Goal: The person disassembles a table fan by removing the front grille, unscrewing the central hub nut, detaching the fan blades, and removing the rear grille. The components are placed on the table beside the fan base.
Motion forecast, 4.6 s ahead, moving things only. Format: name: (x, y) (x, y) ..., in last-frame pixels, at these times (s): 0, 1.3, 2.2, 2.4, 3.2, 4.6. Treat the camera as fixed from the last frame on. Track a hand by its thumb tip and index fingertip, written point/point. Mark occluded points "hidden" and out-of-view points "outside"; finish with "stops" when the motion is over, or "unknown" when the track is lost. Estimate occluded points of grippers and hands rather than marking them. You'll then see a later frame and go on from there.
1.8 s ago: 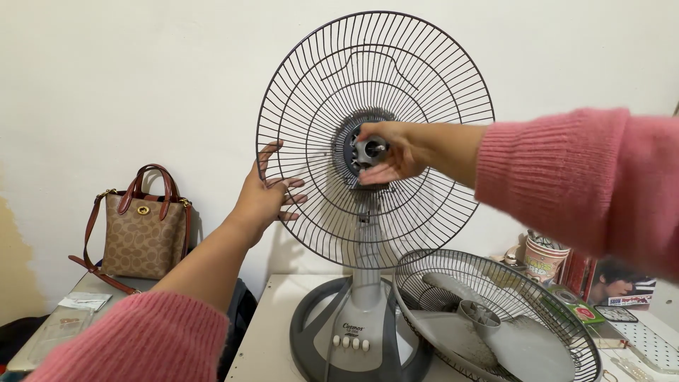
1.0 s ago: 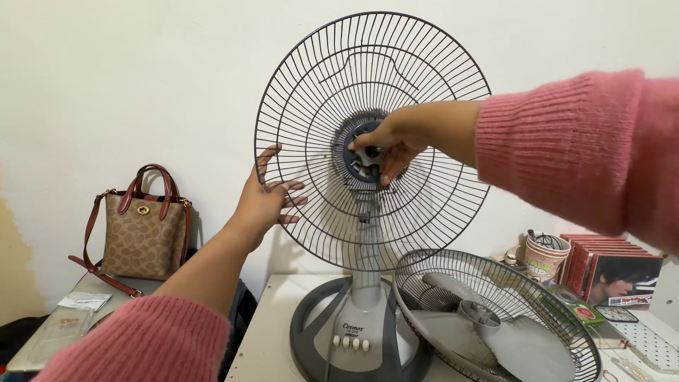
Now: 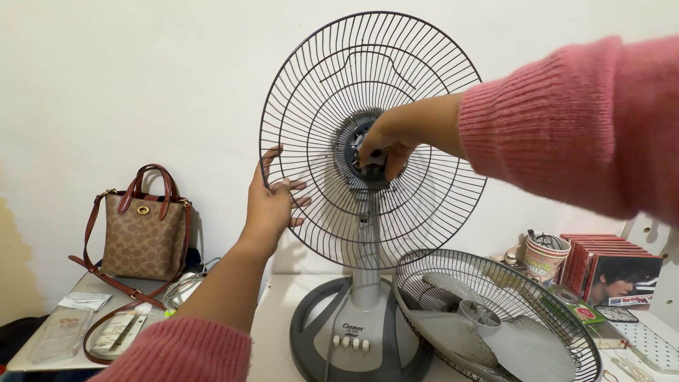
left hand: (284, 181)/(279, 150) (283, 184)/(277, 154) (281, 191)/(275, 161) stops
right hand: (366, 162)/(388, 155) (361, 154)/(380, 156) (368, 169)/(373, 153) (358, 153)/(389, 154) (350, 146)/(383, 152) (355, 138)/(388, 138)

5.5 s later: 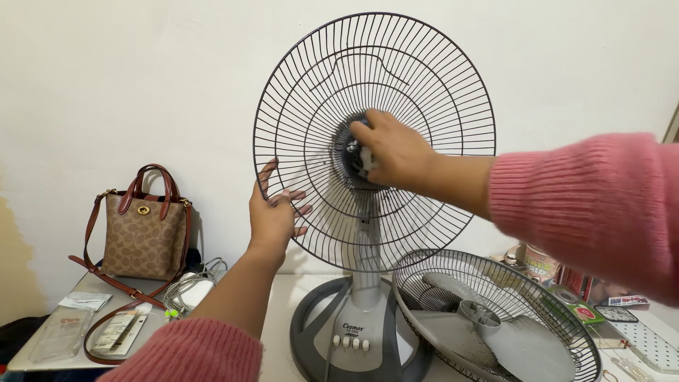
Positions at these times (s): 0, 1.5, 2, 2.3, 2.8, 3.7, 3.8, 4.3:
black wire rear fan grille: (372, 144) (372, 145) (374, 144) (380, 131) (411, 121) (358, 240) (356, 246) (373, 261)
gray plastic hub nut: (367, 158) (463, 311) (466, 316) stops
left hand: (283, 193)/(274, 163) (284, 197)/(276, 169) (286, 200)/(277, 172) (287, 196)/(274, 167) (295, 191)/(277, 159) (248, 306)/(258, 301) (252, 316)/(261, 312) (248, 307)/(260, 303)
right hand: (375, 169)/(364, 133) (458, 316)/(470, 304) (463, 312)/(470, 303) (512, 198)/(499, 189) (546, 204)/(533, 198) (506, 271)/(497, 260) (508, 271)/(498, 260) (516, 325)/(507, 315)

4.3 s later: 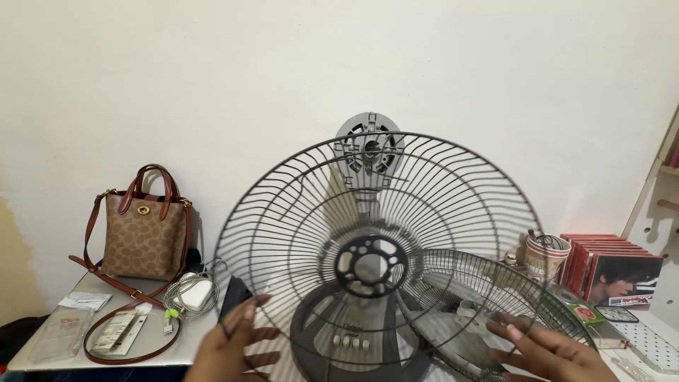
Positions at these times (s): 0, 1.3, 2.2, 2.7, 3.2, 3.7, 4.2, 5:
black wire rear fan grille: (373, 262) (389, 289) (488, 292) (479, 294) (480, 300) stops
left hand: (248, 309)/(260, 305) (261, 331)/(250, 289) (303, 260)/(312, 250) (278, 295)/(289, 283) (275, 303)/(288, 290) (316, 217)/(333, 214) (365, 143)/(379, 148) (357, 174)/(354, 157)
right hand: (517, 327)/(508, 316) (528, 259)/(504, 254) (583, 314)/(566, 296) (571, 312)/(563, 318) (416, 190)/(427, 191) (385, 153)/(385, 161) (390, 207)/(391, 216) (380, 190)/(374, 198)

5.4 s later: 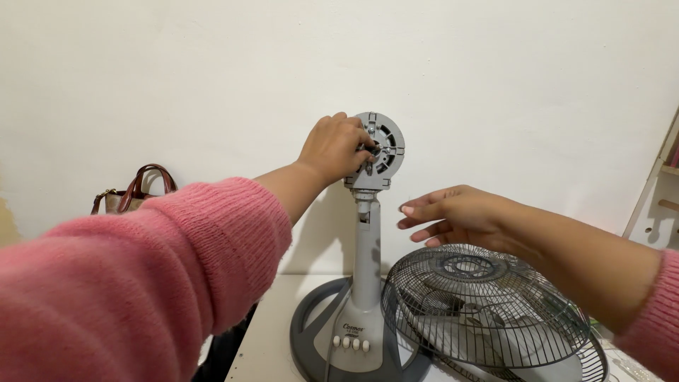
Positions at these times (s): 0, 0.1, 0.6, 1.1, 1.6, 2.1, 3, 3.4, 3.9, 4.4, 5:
left hand: (370, 159)/(369, 149) (369, 156)/(367, 149) (367, 156)/(362, 155) (368, 207)/(368, 204) (373, 164)/(369, 145) (373, 156)/(373, 149) (358, 251)/(355, 241) (348, 201)/(347, 198) (364, 165)/(355, 167) (373, 150)/(389, 156) (354, 286)/(356, 296)
right hand: (403, 208)/(403, 214) (408, 207)/(407, 214) (407, 189)/(397, 196) (375, 151)/(370, 157) (379, 245)/(376, 254) (405, 221)/(400, 230) (376, 139)/(383, 153) (375, 137)/(379, 143) (395, 145)/(392, 150) (408, 164)/(399, 168) (384, 149)/(392, 151)

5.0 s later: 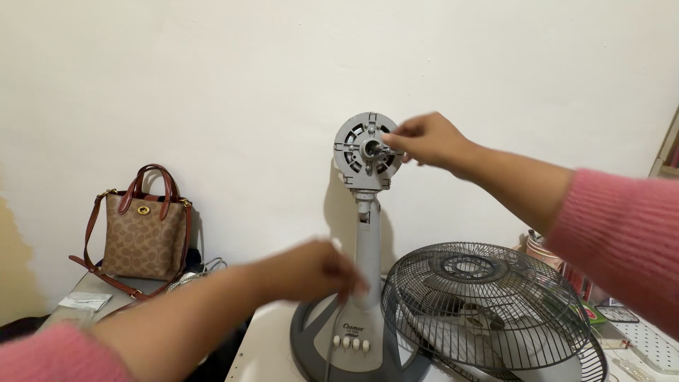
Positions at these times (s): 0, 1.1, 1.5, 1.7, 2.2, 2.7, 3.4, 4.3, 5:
left hand: (356, 286)/(358, 296) (366, 159)/(363, 153) (370, 156)/(375, 166) (382, 155)/(391, 157) (366, 269)/(360, 282) (347, 177)/(346, 174) (374, 157)/(369, 149) (350, 212)/(340, 212) (385, 155)/(387, 171)
right hand: (385, 148)/(393, 150) (380, 157)/(381, 158) (392, 187)/(392, 185) (390, 200)/(391, 201) (389, 165)/(383, 148) (372, 153)/(373, 150) (371, 215)/(387, 221) (369, 155)/(372, 151) (377, 199)/(383, 191)

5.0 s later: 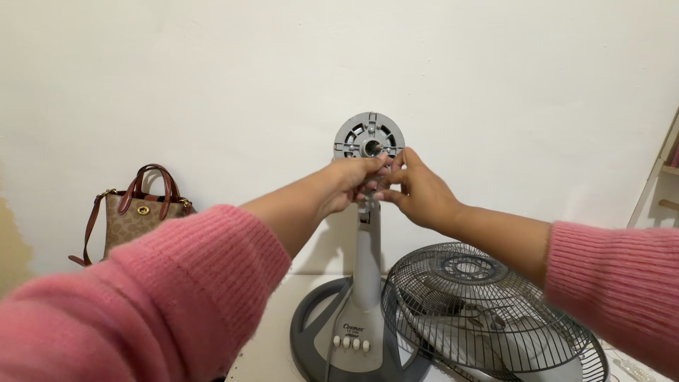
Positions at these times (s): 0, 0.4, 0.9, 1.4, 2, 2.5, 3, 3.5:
left hand: (384, 157)/(386, 173) (377, 238)/(381, 221) (284, 224)/(341, 197) (300, 197)/(345, 158) (288, 148)/(330, 144) (337, 178)/(332, 167) (340, 168)/(326, 154) (345, 199)/(328, 183)
right hand: (376, 200)/(382, 192) (383, 185)/(385, 191) (496, 175)/(426, 171) (517, 203)/(461, 184) (457, 170)/(433, 171) (368, 148)/(385, 161) (370, 149)/(379, 159) (391, 172)/(390, 185)

